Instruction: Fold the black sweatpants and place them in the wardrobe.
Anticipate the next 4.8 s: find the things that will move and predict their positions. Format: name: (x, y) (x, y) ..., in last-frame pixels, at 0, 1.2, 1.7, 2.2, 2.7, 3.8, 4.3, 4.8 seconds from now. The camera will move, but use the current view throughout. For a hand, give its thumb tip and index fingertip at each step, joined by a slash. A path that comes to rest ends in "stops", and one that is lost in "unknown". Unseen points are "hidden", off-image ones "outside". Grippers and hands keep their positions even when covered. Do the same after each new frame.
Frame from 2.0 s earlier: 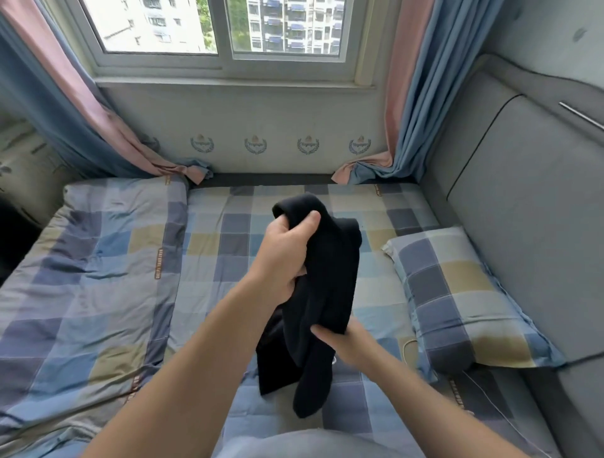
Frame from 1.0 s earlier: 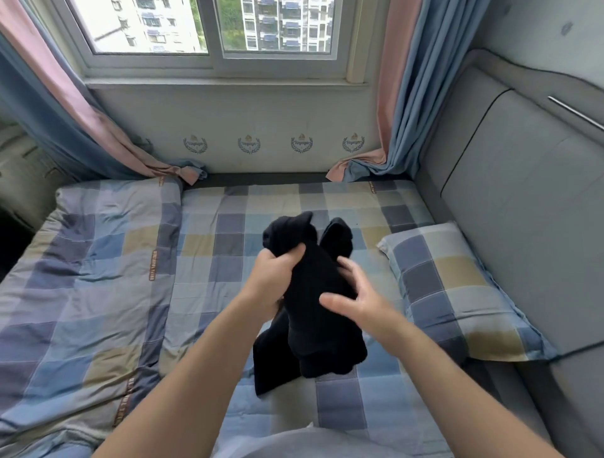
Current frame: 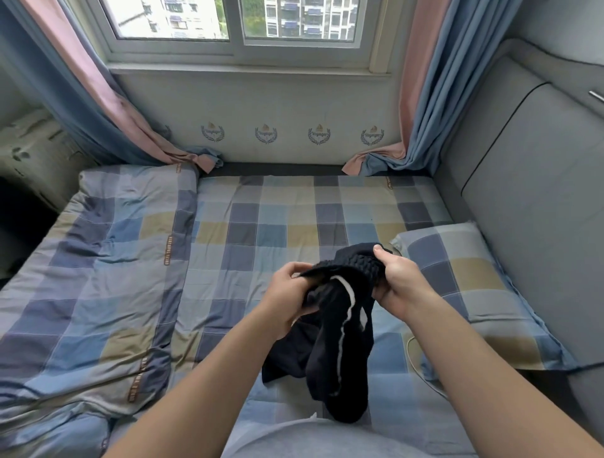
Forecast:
black sweatpants with white drawstring: (335, 326) (325, 335) (306, 370) (318, 374) (313, 354) (313, 264) (300, 87) outside
left hand: (321, 278)/(320, 272) (261, 335)/(270, 325) (312, 306)/(319, 289) (262, 327)/(279, 319) (225, 337)/(230, 334) (225, 200)/(220, 199) outside outside
right hand: (374, 249)/(356, 256) (386, 287)/(370, 273) (312, 342)/(310, 324) (364, 349)/(351, 349) (411, 343)/(401, 334) (399, 189)/(407, 185) outside outside

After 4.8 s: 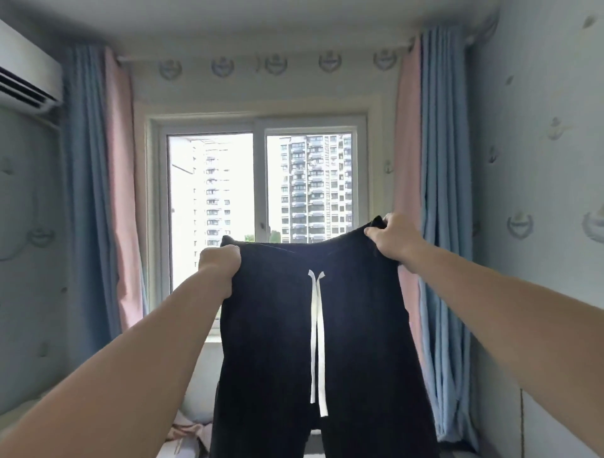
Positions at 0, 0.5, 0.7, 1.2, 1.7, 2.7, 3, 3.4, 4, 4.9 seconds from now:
black sweatpants with white drawstring: (319, 345) (325, 306) (321, 301) (276, 283) (178, 282) outside outside outside outside outside
left hand: (234, 248)/(232, 254) (303, 223)/(301, 209) (322, 231)/(318, 200) (182, 214)/(191, 191) (10, 184)/(12, 175) unknown
right hand: (366, 227)/(373, 230) (315, 194)/(323, 191) (294, 184)/(303, 172) (250, 203)/(242, 230) (98, 173)/(114, 162) unknown

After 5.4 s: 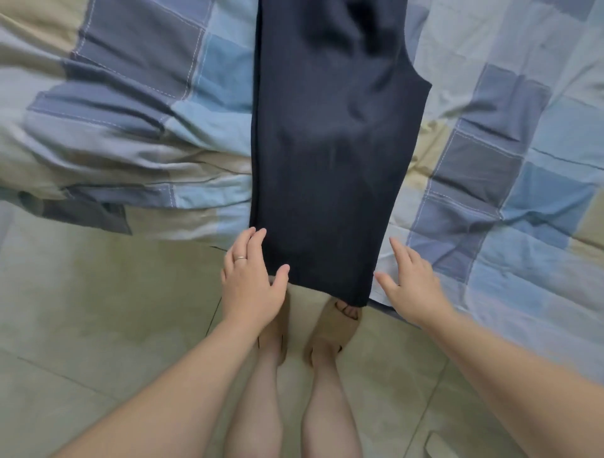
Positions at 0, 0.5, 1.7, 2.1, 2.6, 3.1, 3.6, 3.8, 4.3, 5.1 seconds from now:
black sweatpants with white drawstring: (330, 151) (333, 169) (315, 218) (304, 238) (293, 291) (316, 209) (319, 184) (325, 182) (321, 191) (320, 167)
left hand: (285, 265)/(263, 231) (292, 278)/(279, 267) outside outside outside outside (185, 6)/outside outside outside/(293, 45) (261, 234)/(231, 229)
right hand: (377, 269)/(393, 237) (334, 275)/(339, 265) outside outside outside outside (517, 65)/(514, 56) outside (423, 31)/(408, 51) (345, 231)/(378, 232)

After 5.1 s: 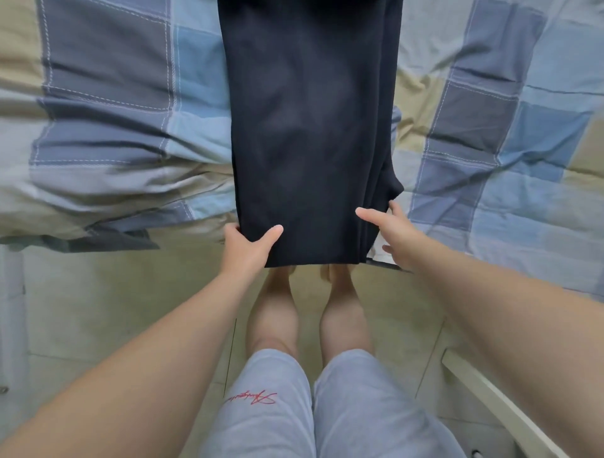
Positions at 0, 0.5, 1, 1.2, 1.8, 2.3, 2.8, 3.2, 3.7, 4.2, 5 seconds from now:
black sweatpants with white drawstring: (311, 132) (315, 148) (314, 171) (316, 141) (339, 63) (321, 70) (326, 71) (320, 124) (307, 252) outside outside
left hand: (278, 228)/(248, 228) (287, 236)/(276, 245) (282, 283)/(265, 287) (271, 242)/(263, 251) outside (303, 67)/(254, 5) (291, 69)/(254, 78) (283, 117)/(273, 130) (252, 229)/(229, 245) (455, 441)/(372, 360) outside
right hand: (355, 210)/(384, 200) (365, 264)/(377, 261) (409, 294)/(399, 285) (432, 224)/(421, 224) outside (369, 97)/(385, 95) (375, 66)/(370, 88) (370, 116)/(364, 137) (373, 257)/(363, 258) outside outside

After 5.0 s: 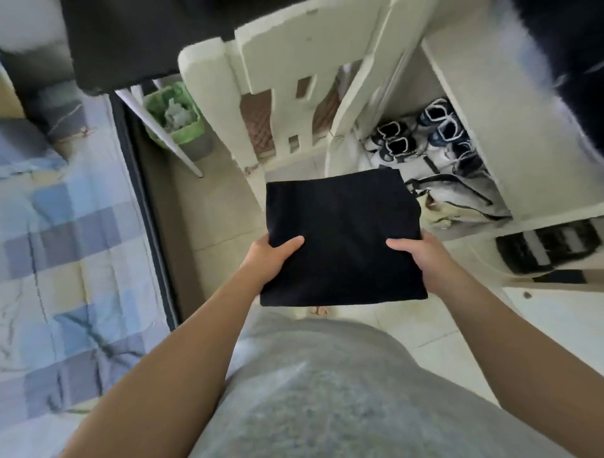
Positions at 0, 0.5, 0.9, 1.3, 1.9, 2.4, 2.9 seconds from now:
black sweatpants with white drawstring: (343, 241) (471, 126) (549, 53) (600, 11) outside outside outside
left hand: (303, 236)/(291, 238) (438, 106)/(424, 103) (525, 39)/(508, 37) outside outside outside outside
right hand: (384, 245)/(385, 226) (503, 144)/(529, 133) (581, 66)/outside outside outside (596, 6)/outside (581, 6)/outside

